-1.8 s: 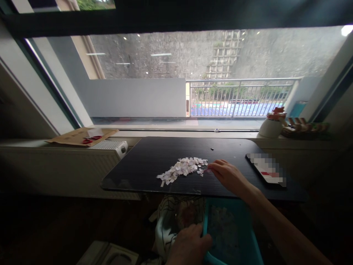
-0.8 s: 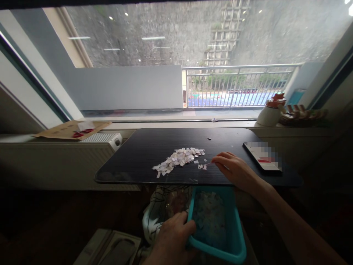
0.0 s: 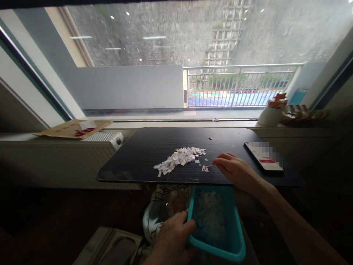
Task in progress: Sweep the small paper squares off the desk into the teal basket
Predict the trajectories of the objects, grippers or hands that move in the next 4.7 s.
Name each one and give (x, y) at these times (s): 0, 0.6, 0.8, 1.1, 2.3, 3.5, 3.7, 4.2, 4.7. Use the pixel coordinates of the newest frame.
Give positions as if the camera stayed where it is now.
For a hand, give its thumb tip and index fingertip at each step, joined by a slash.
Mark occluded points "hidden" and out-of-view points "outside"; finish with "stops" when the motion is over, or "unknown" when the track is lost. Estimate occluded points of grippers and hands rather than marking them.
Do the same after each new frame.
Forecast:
teal plastic basket: (216, 222) (216, 221) (215, 221) (214, 220) (214, 217) (226, 220) (230, 219) (227, 222) (224, 222)
pink transparent protractor: (213, 165) (206, 158) (203, 159) (215, 166) (222, 181) (213, 153) (203, 167) (194, 179) (194, 179)
left hand: (189, 245)/(190, 238) (190, 250)/(191, 240) (188, 246)/(189, 238) (188, 246)/(189, 238) (188, 239)/(189, 234) (206, 245)/(203, 233) (209, 244)/(205, 231) (211, 240)/(205, 226) (207, 239)/(201, 227)
right hand: (219, 164)/(212, 165) (211, 157)/(204, 159) (208, 158)/(203, 161) (223, 165)/(216, 167) (231, 181)/(223, 181) (219, 155)/(213, 154) (208, 165)/(202, 163) (203, 178)/(196, 177) (204, 180)/(197, 180)

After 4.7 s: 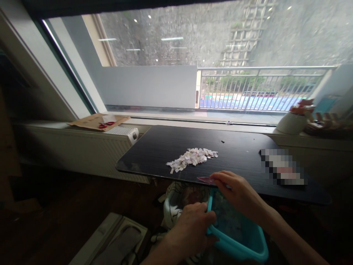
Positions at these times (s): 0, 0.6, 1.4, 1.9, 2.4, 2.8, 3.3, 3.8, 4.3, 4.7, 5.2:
teal plastic basket: (234, 228) (220, 218) (218, 216) (220, 218) (221, 222) (220, 223) (221, 222) (222, 218) (226, 224) (226, 224) (240, 232)
pink transparent protractor: (207, 180) (217, 170) (208, 157) (219, 161) (225, 168) (221, 173) (224, 174) (233, 184) (215, 165) (227, 166) (220, 172)
left hand: (215, 241)/(210, 228) (198, 245)/(195, 230) (189, 231)/(191, 229) (195, 239)/(194, 231) (196, 243)/(196, 232) (195, 244)/(197, 234) (196, 243)/(199, 234) (196, 235)/(198, 231) (200, 244)/(203, 236) (202, 245)/(202, 236) (220, 259)/(217, 241)
right hand: (218, 182)/(209, 181) (224, 169)/(220, 170) (212, 156)/(206, 156) (225, 161)/(219, 157) (232, 170)/(225, 163) (231, 174)/(222, 167) (234, 175)/(225, 168) (241, 183)/(230, 176) (221, 165)/(213, 160) (233, 169)/(227, 162) (225, 174)/(219, 167)

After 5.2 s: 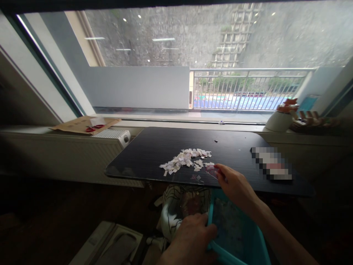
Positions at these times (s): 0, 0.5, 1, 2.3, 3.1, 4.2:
teal plastic basket: (234, 230) (233, 231) (231, 228) (220, 223) stops
pink transparent protractor: (213, 172) (201, 172) (218, 171) (207, 168) (205, 169) (206, 171)
left hand: (215, 259)/(212, 242) (213, 256)/(209, 239) (212, 252)/(208, 238) (198, 251)/(197, 238) (197, 249)/(197, 238) (197, 247)/(197, 239)
right hand: (218, 173)/(212, 167) (208, 175)/(201, 169) (224, 173)/(218, 167) (211, 168)/(204, 163) (214, 170)/(206, 165) (214, 171)/(207, 168)

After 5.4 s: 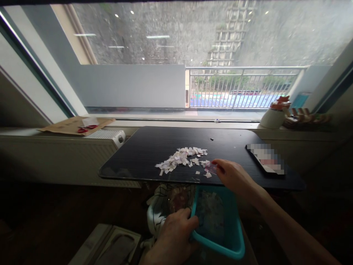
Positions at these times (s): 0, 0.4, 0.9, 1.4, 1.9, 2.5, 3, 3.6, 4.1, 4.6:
pink transparent protractor: (211, 168) (218, 177) (203, 169) (220, 178) (216, 169) (206, 163) stops
left hand: (194, 241)/(194, 235) (190, 236)/(190, 232) (187, 235)/(189, 230) (190, 233)/(189, 230) (190, 233)/(190, 229) (190, 235)/(191, 230) stops
right hand: (219, 168)/(212, 164) (226, 176)/(218, 173) (211, 169)/(204, 168) (228, 176)/(218, 172) (225, 169)/(216, 165) (213, 163)/(205, 160) (215, 164)/(207, 160) (211, 165)/(204, 163) (214, 164)/(207, 162) (215, 164)/(208, 162)

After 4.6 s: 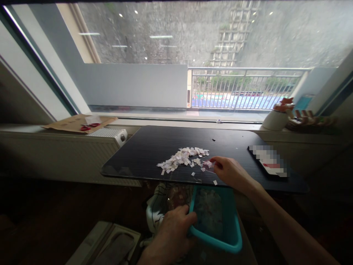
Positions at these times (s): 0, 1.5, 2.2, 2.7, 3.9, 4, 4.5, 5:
pink transparent protractor: (208, 165) (206, 169) (199, 175) (191, 180) (213, 165) (207, 166) (203, 165) (201, 165)
left hand: (192, 237)/(192, 230) (193, 238)/(192, 231) (192, 238)/(193, 230) (193, 239)/(192, 231) (190, 239)/(191, 232) (190, 239)/(191, 232) (196, 243)/(192, 232) (194, 245)/(192, 233)
right hand: (217, 165)/(209, 162) (213, 167)/(206, 165) (208, 175)/(199, 171) (200, 178)/(191, 176) (217, 164)/(210, 161) (214, 165)/(206, 163) (210, 164)/(203, 162) (208, 165)/(201, 162)

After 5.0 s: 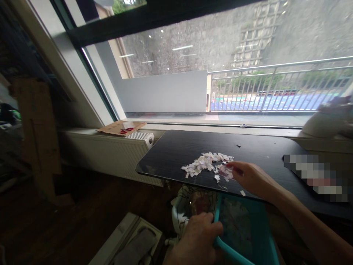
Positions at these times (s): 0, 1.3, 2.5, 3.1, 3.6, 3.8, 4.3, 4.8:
pink transparent protractor: (227, 172) (228, 173) (258, 174) stops
right hand: (234, 172)/(226, 168) (236, 173)/(226, 169) (224, 176)/(224, 176) (221, 172)/(221, 177) (224, 166)/(224, 169) (224, 163)/(223, 169) (226, 170)/(225, 176) (232, 180)/(232, 185)

